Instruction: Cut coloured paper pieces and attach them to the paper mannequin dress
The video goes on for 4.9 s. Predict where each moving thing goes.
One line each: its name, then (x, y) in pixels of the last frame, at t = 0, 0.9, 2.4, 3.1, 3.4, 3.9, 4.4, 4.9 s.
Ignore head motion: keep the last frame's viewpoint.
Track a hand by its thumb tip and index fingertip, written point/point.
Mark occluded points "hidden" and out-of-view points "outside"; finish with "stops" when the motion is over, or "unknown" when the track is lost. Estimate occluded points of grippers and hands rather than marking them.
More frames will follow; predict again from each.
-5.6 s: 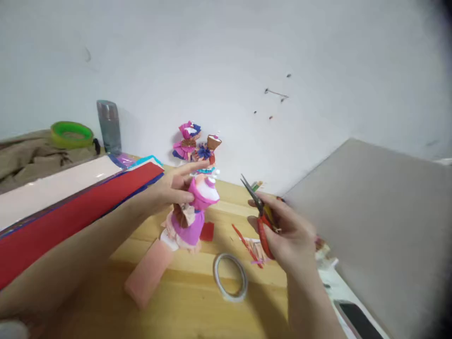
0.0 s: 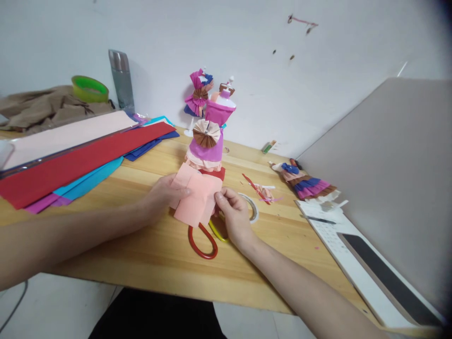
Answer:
larger peach paper piece: (203, 199) (212, 195) (200, 199) (201, 192) (201, 198) (195, 203) (196, 201) (194, 207)
small peach paper rectangle: (185, 185) (190, 192) (154, 169) stops
left hand: (198, 192)/(201, 186) (192, 189)/(190, 190) (194, 186)/(188, 184) (194, 185)/(186, 185) (197, 188)/(188, 186) (197, 181)/(192, 188) (199, 196)/(198, 196) (202, 206)/(200, 203)
right hand: (213, 192)/(215, 204) (217, 190)/(221, 195) (212, 196)/(214, 195) (233, 185)/(221, 191) (210, 197)/(212, 190) (204, 202)/(208, 192) (210, 197)/(207, 192) (204, 200)/(207, 203)

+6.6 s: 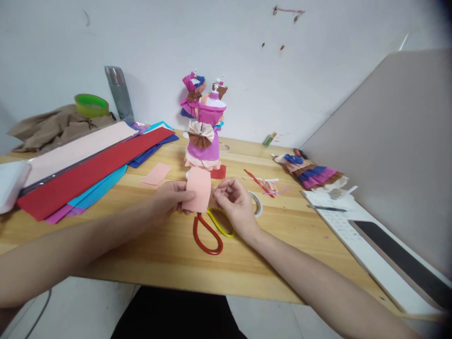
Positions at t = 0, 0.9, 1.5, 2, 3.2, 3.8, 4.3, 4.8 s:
red and yellow handled scissors: (207, 224) (207, 224) (207, 224) (203, 218) (217, 202) (215, 207) stops
larger peach paper piece: (198, 189) (203, 192) (201, 192) (187, 179) (173, 185) (175, 195) stops
left hand: (204, 195)/(199, 201) (208, 197)/(207, 198) (205, 195)/(204, 200) (187, 180)/(190, 182) (182, 173)/(184, 178) (187, 184)/(184, 189) stops
right hand: (213, 192)/(219, 190) (208, 197)/(211, 198) (210, 193)/(212, 199) (215, 228)/(206, 219) (210, 218)/(198, 201) (207, 218)/(210, 220) (204, 220)/(219, 220) (205, 218)/(207, 219)

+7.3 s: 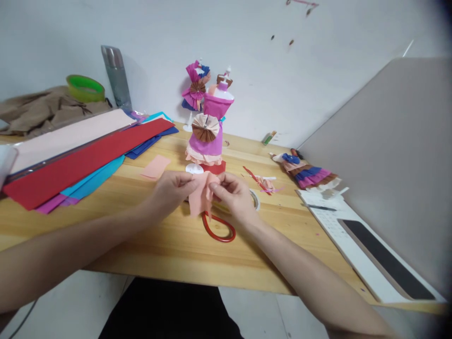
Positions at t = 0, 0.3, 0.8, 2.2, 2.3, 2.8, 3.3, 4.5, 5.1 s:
red and yellow handled scissors: (218, 225) (218, 225) (218, 225) (218, 225) (218, 225) (218, 225) (218, 225) (209, 208) (205, 205)
larger peach paper piece: (202, 194) (202, 191) (205, 191) (200, 207) (200, 207) (197, 211) (197, 219) (193, 170) (176, 157)
right hand: (209, 184)/(214, 190) (218, 178)/(222, 184) (220, 178)/(224, 179) (210, 184)/(215, 195) (211, 184)/(216, 195) (209, 185)/(215, 200) (203, 192)/(211, 201) (211, 206)/(211, 200) (210, 216)/(199, 198)

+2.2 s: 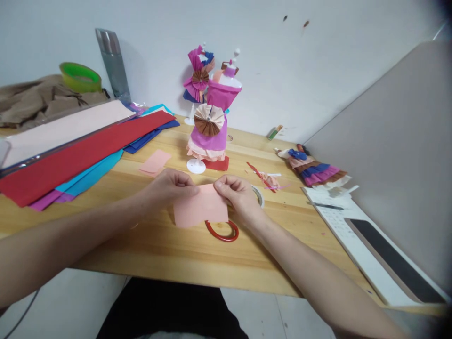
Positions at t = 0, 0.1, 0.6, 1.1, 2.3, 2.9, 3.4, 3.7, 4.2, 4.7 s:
red and yellow handled scissors: (220, 229) (220, 229) (220, 229) (220, 229) (211, 207) (206, 203) (217, 189) (225, 183) (220, 183) (199, 171)
larger peach paper piece: (201, 205) (202, 206) (199, 209) (198, 218) (194, 167) (176, 152) (165, 143) (167, 147) (166, 146) (159, 139)
left hand: (202, 190)/(195, 198) (203, 189)/(194, 198) (201, 195)/(196, 201) (205, 194)/(196, 203) (193, 163)/(185, 174) unknown
right hand: (213, 182)/(217, 192) (214, 181)/(218, 193) (211, 183)/(217, 198) (205, 190)/(213, 199) (213, 204)/(212, 197) (211, 214)/(201, 195) (220, 203)/(205, 181) (219, 201)/(208, 184) (213, 194)/(201, 189) (201, 182)/(185, 184)

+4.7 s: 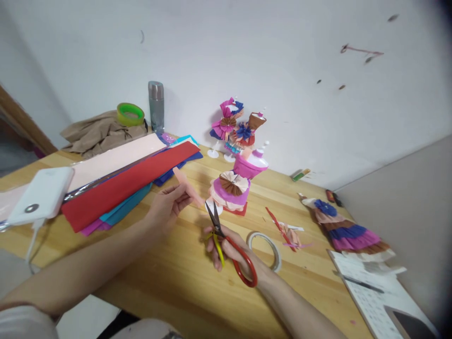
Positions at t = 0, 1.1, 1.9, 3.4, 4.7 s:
red and yellow handled scissors: (222, 238) (217, 234) (228, 226) (235, 230) (236, 230)
larger peach paper piece: (188, 188) (185, 186) (193, 201) (191, 207) (191, 207)
left hand: (189, 185)/(187, 187) (185, 183)/(186, 187) (197, 195)/(197, 200) (209, 215)/(208, 221) (213, 220)/(212, 222)
right hand: (222, 244)/(205, 233) (212, 235)/(200, 230) (209, 228)/(214, 217) (213, 227)/(221, 214) (214, 225)/(223, 213)

